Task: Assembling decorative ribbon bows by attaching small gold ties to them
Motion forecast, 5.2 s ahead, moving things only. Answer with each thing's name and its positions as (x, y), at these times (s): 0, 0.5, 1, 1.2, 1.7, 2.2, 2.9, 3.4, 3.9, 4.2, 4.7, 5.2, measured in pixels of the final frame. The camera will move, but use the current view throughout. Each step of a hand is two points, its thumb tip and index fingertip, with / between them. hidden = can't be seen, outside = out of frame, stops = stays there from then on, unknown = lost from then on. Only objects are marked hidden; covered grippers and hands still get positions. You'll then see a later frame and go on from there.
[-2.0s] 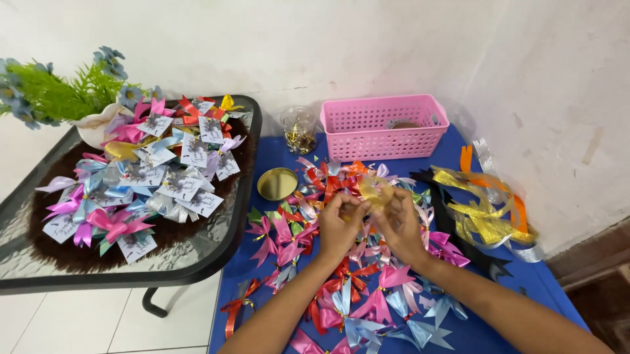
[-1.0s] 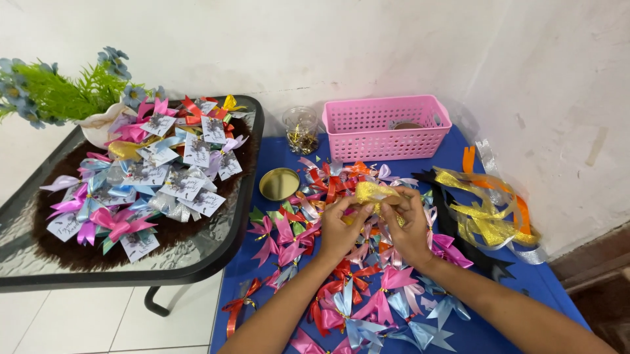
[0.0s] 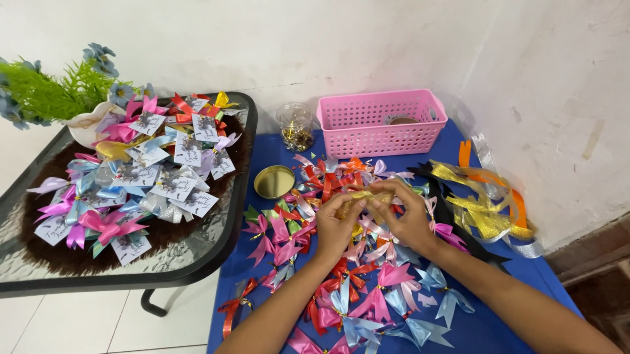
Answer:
gold glitter ribbon: (366, 198) (368, 196) (368, 193) (369, 196) (370, 196) (364, 188) (357, 181) (362, 184) (364, 180) (359, 177) (363, 189) (369, 189)
left hand: (366, 201)/(361, 205) (359, 195)/(360, 203) (371, 203)/(358, 190) (370, 198)/(359, 191) (372, 201)/(363, 193) (358, 189)/(349, 186) (353, 186)/(346, 186) (353, 188)/(345, 184) (365, 193)/(351, 179) (357, 191)/(347, 186) (370, 199)/(357, 192) (368, 199)/(357, 186)
right hand: (372, 202)/(369, 186) (373, 196)/(380, 175) (371, 199)/(378, 175) (371, 199)/(376, 177) (372, 195)/(372, 188) (362, 206)/(375, 172) (368, 195)/(369, 183) (371, 197)/(366, 196) (371, 198)/(372, 198) (360, 203)/(385, 168) (380, 190)/(377, 175) (370, 196)/(373, 175)

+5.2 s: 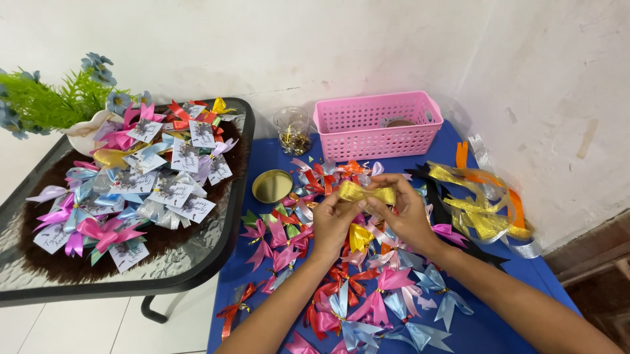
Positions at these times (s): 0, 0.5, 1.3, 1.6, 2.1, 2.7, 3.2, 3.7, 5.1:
left hand: (365, 204)/(354, 191) (365, 201)/(355, 193) (362, 199)/(352, 192) (368, 203)/(356, 193) (363, 201)/(356, 196) (357, 202)/(353, 204) (367, 203)/(360, 200) (366, 205)/(358, 203) (355, 201)/(348, 194)
right hand: (367, 201)/(370, 180) (366, 203)/(367, 188) (365, 205)/(373, 176) (371, 200)/(377, 176) (368, 204)/(378, 172) (366, 207)/(373, 174) (370, 199)/(380, 169) (369, 199)/(378, 171) (361, 213)/(378, 169)

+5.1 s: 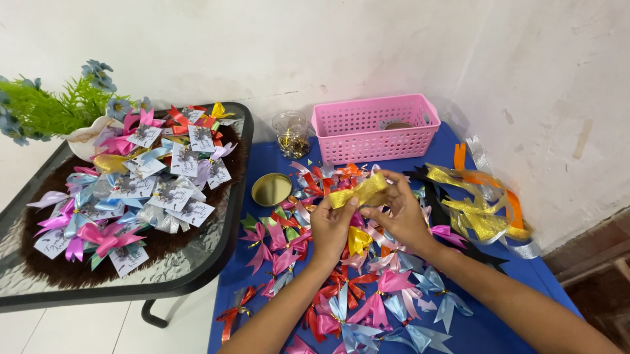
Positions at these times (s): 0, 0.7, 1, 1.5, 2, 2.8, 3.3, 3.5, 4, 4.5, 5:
gold glitter ribbon: (359, 192) (361, 194) (365, 195) (367, 197) (359, 198) (352, 205) (358, 200) (357, 201) (364, 205) (363, 203) (360, 196)
left hand: (354, 202)/(347, 195) (353, 203)/(349, 199) (362, 204)/(356, 199) (361, 202)/(358, 197) (355, 201)/(354, 200) (362, 204)/(362, 205) (365, 205)/(357, 199) (365, 205)/(358, 198) (369, 212)/(360, 205) (376, 213)/(367, 210) (358, 201)/(349, 195)
right hand: (360, 214)/(377, 171) (362, 215)/(376, 170) (367, 208)/(380, 169) (369, 207)/(374, 178) (371, 207)/(370, 193) (368, 203)/(364, 203) (370, 202)/(367, 202) (368, 202)/(364, 195) (358, 214)/(361, 194) (370, 203)/(364, 202) (364, 205)/(368, 186)

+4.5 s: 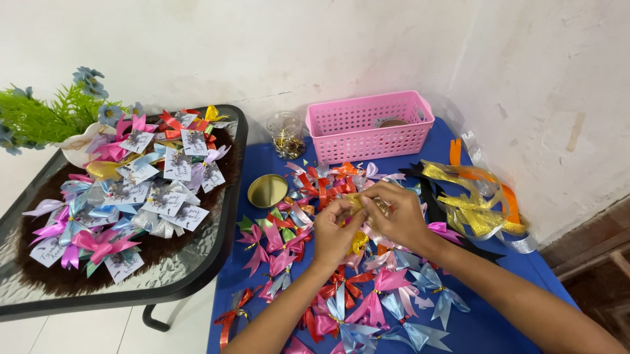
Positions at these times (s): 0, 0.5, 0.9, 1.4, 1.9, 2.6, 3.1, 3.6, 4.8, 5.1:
gold glitter ribbon: (356, 202) (353, 194) (354, 197) (349, 199) (346, 199) (348, 196) (345, 194) (340, 190) (359, 192) (357, 194)
left hand: (369, 211)/(361, 208) (352, 199)/(343, 193) (349, 199)/(341, 196) (346, 199)/(337, 197) (343, 196)/(334, 198) (351, 196)/(341, 202) (342, 192)/(331, 207) (338, 190)/(324, 204) (365, 205)/(352, 190) (353, 199)/(347, 188)
right hand: (363, 201)/(357, 200) (357, 203)/(361, 184) (359, 207)/(364, 183) (363, 207)/(361, 179) (348, 217)/(363, 184) (363, 202)/(359, 201) (356, 206)/(367, 173) (354, 208)/(372, 164) (364, 198)/(380, 161) (359, 206)/(373, 165)

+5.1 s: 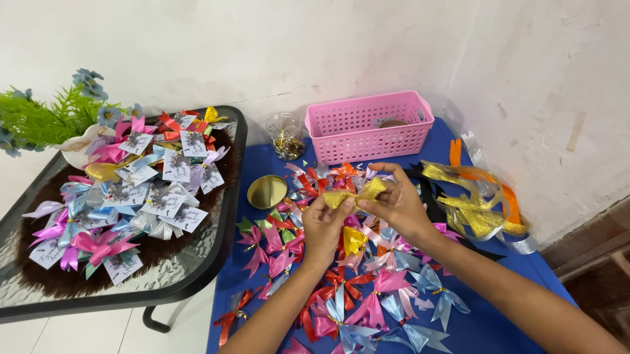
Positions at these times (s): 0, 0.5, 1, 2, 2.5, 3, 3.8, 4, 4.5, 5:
gold glitter ribbon: (355, 196) (354, 197) (353, 201) (354, 199) (355, 199) (350, 197) (350, 202) (349, 203) stops
right hand: (357, 208)/(371, 167) (357, 209)/(370, 168) (358, 206)/(357, 194) (364, 204)/(361, 200) (363, 198)/(359, 194) (355, 213)/(366, 183) (360, 202)/(358, 199) (360, 206)/(360, 206) (352, 217)/(360, 183) (358, 201)/(355, 200)

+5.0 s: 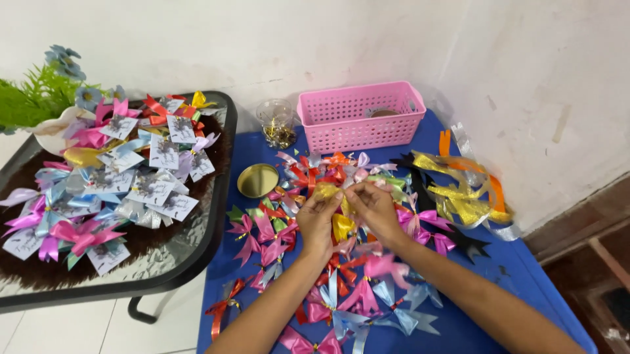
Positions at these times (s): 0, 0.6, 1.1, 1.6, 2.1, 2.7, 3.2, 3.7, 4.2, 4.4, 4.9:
left hand: (341, 196)/(331, 191) (340, 195)/(335, 195) (347, 205)/(340, 199) (348, 202)/(341, 198) (346, 200)/(339, 193) (338, 197)/(331, 190) (344, 200)/(331, 188) (333, 196)/(327, 193) (334, 196)/(327, 191) (333, 197)/(327, 193) (327, 194)/(332, 198)
right hand: (349, 192)/(346, 191) (354, 193)/(351, 193) (356, 195)/(355, 194) (354, 197)/(349, 196) (351, 197)/(347, 199) (345, 203)/(355, 175) (353, 196)/(352, 189) (349, 201)/(348, 186) (348, 202)/(345, 179) (354, 197)/(361, 165) (371, 191)/(372, 164)

